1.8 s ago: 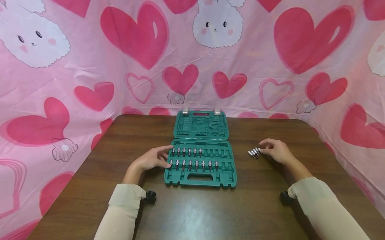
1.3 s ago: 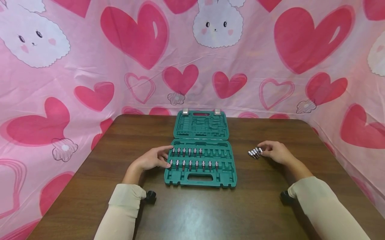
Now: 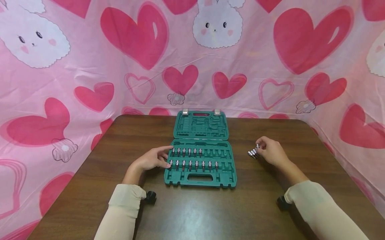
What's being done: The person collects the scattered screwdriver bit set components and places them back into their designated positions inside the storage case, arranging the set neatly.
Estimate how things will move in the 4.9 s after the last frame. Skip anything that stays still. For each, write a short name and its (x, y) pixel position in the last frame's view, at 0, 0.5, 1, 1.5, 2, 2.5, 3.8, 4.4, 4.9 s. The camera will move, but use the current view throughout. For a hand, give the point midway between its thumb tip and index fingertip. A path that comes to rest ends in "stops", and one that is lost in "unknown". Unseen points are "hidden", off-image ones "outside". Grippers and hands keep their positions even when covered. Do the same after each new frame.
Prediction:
chrome socket screwdriver bit: (258, 147) (248, 147) (240, 151) (234, 153) (228, 157) (225, 158) (223, 167) stops
right hand: (259, 148) (248, 149) (239, 152) (234, 155) (227, 159) (225, 160) stops

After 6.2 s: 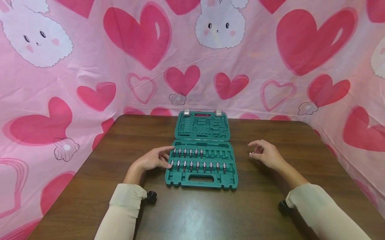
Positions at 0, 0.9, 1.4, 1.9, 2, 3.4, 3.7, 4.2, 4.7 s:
chrome socket screwdriver bit: (259, 152) (259, 152) (258, 152) (259, 152) (259, 151) (250, 143) (242, 142) (232, 145) (225, 146)
right hand: (251, 151) (260, 151) (259, 151) (260, 153) (261, 153) (251, 144) (243, 143) (232, 145) (224, 148)

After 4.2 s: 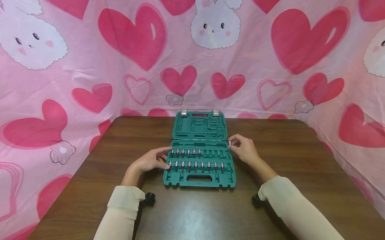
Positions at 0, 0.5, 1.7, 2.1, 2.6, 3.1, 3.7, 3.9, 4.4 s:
chrome socket screwdriver bit: (230, 144) (222, 146) (208, 149) (205, 151) stops
right hand: (230, 144) (222, 148) (207, 150) (204, 152) (204, 153) (205, 151) (210, 147) (213, 146) (221, 146)

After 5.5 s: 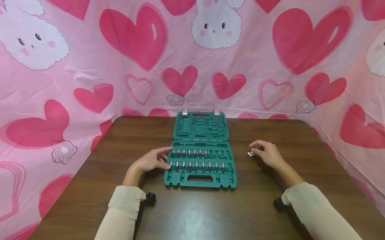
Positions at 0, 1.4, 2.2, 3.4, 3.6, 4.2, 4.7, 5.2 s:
chrome socket screwdriver bit: hidden (256, 152) (258, 151) (243, 146) (240, 145) (231, 146) (222, 147) (216, 148)
right hand: (252, 149) (255, 152) (259, 152) (244, 147) (241, 147) (230, 147) (221, 149) (215, 150)

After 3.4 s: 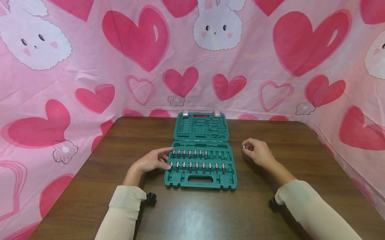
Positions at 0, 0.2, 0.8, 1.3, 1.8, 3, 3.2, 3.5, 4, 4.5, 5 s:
chrome socket screwdriver bit: (244, 147) (240, 146) (231, 147) (222, 148) (216, 149) (212, 153) stops
right hand: (244, 148) (241, 148) (230, 148) (221, 149) (215, 150) (211, 152) (211, 152) (211, 152) (212, 151) (214, 147) (223, 145)

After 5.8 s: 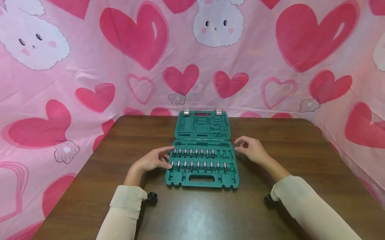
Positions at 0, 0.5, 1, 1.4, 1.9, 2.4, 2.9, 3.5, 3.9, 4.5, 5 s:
chrome socket screwdriver bit: hidden hidden hidden hidden (256, 153) (259, 155) (264, 155) (265, 152) (259, 150) (247, 150) (238, 150)
right hand: (236, 147) (244, 148) (250, 152) (254, 153) (256, 154) (259, 156) (264, 157) (266, 154) (260, 152) (247, 152) (237, 152)

